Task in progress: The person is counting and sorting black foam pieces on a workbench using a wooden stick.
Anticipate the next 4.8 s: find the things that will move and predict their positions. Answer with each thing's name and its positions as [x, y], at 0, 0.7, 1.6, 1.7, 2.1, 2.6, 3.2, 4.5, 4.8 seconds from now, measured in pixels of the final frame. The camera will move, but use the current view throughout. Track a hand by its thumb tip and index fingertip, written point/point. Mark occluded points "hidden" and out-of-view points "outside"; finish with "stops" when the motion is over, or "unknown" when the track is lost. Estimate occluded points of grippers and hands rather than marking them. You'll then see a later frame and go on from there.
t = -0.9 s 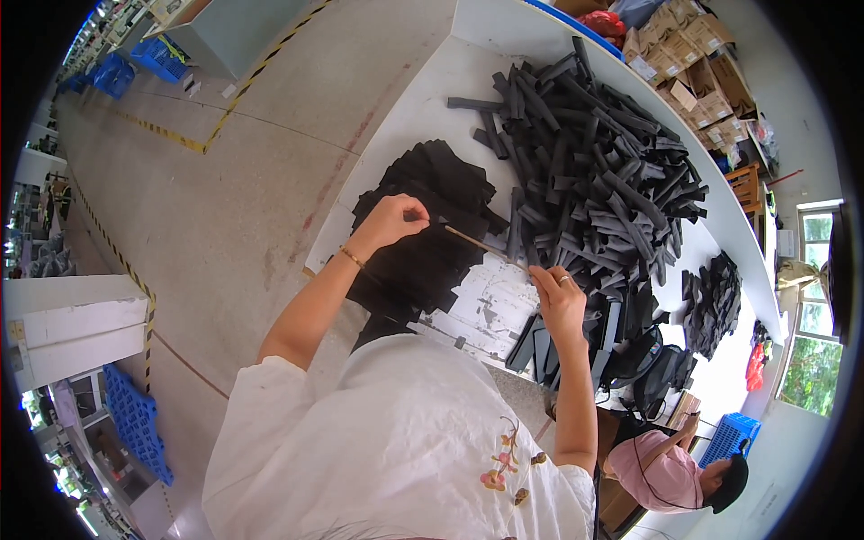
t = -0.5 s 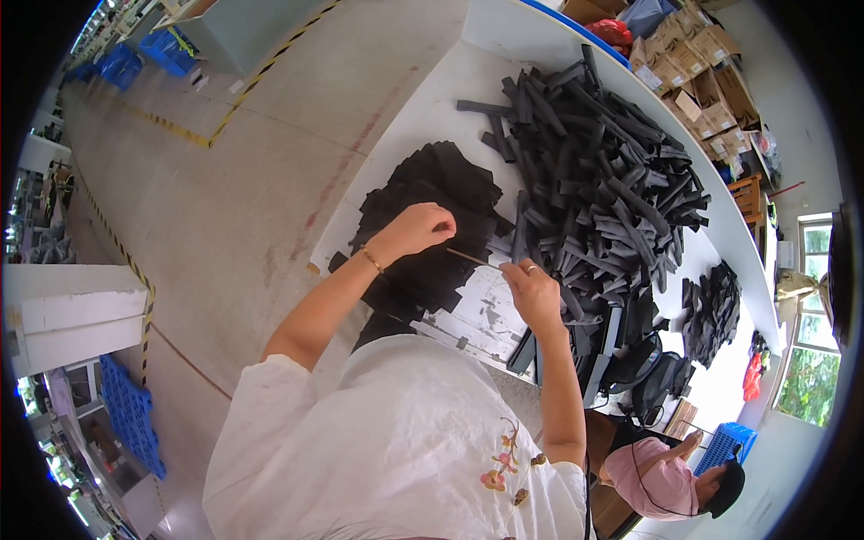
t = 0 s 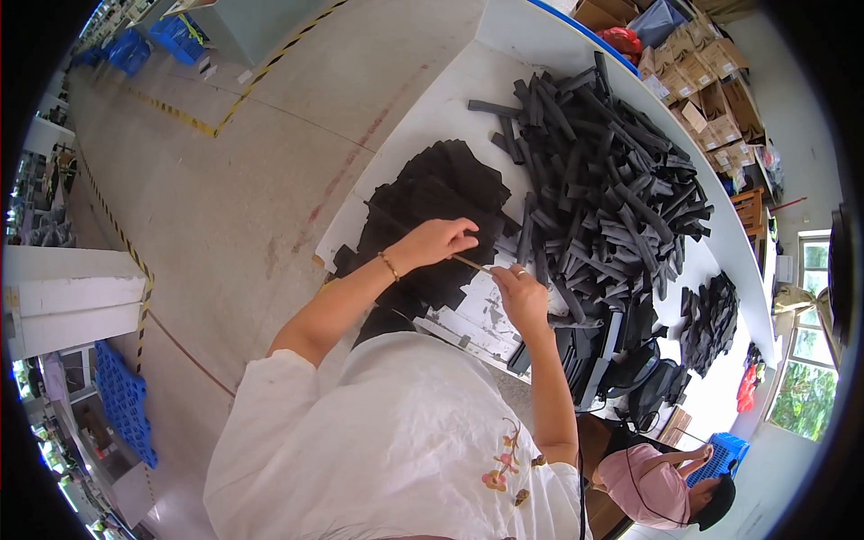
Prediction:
wooden stick: [452, 255] [448, 257] [461, 278] [464, 286] [475, 289] [518, 288] [532, 207] [534, 262] [497, 240]
black foam sleeve: [405, 227] [429, 245] [452, 246] [453, 247] [459, 239] [457, 217] [508, 259] hidden hidden
left hand: [469, 243]/[471, 231] [438, 251]/[438, 245] [456, 208]/[460, 215] [454, 208]/[457, 214] [383, 177]/[398, 185] [448, 165]/[453, 174] [504, 251]/[507, 259] [482, 217]/[485, 213] [506, 259]/[510, 252]
right hand: [497, 279]/[497, 274] [487, 283]/[487, 275] [469, 313]/[466, 312] [470, 324]/[468, 323] [493, 343]/[490, 342] [506, 346]/[510, 343] [517, 266]/[513, 266] [565, 300]/[564, 294] [521, 283]/[523, 263]

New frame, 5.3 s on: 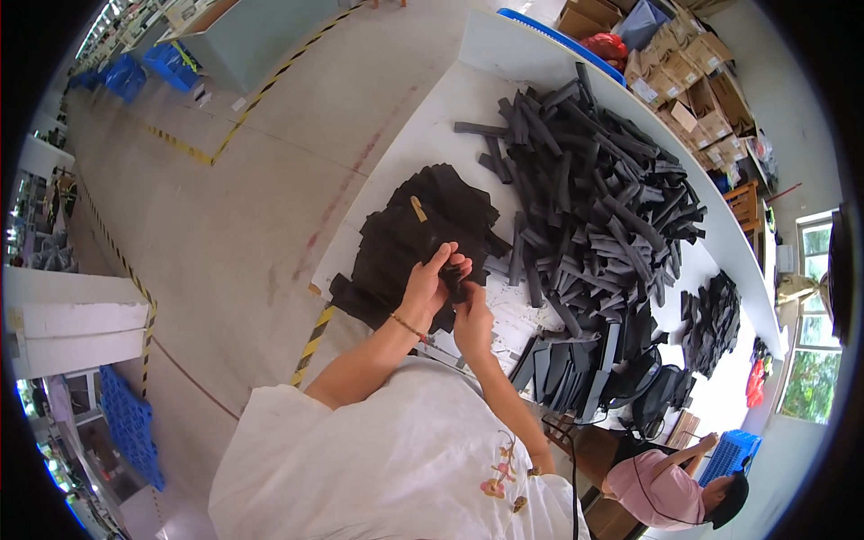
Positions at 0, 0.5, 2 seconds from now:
wooden stick: [440, 248] [464, 317] [601, 185]
black foam sleeve: [444, 259] [450, 276] [523, 246]
left hand: [446, 245]/[454, 247] [446, 223]/[459, 232] [478, 314]/[472, 330]
right hand: [460, 297]/[463, 287] [478, 363]/[475, 369] [565, 200]/[556, 216]

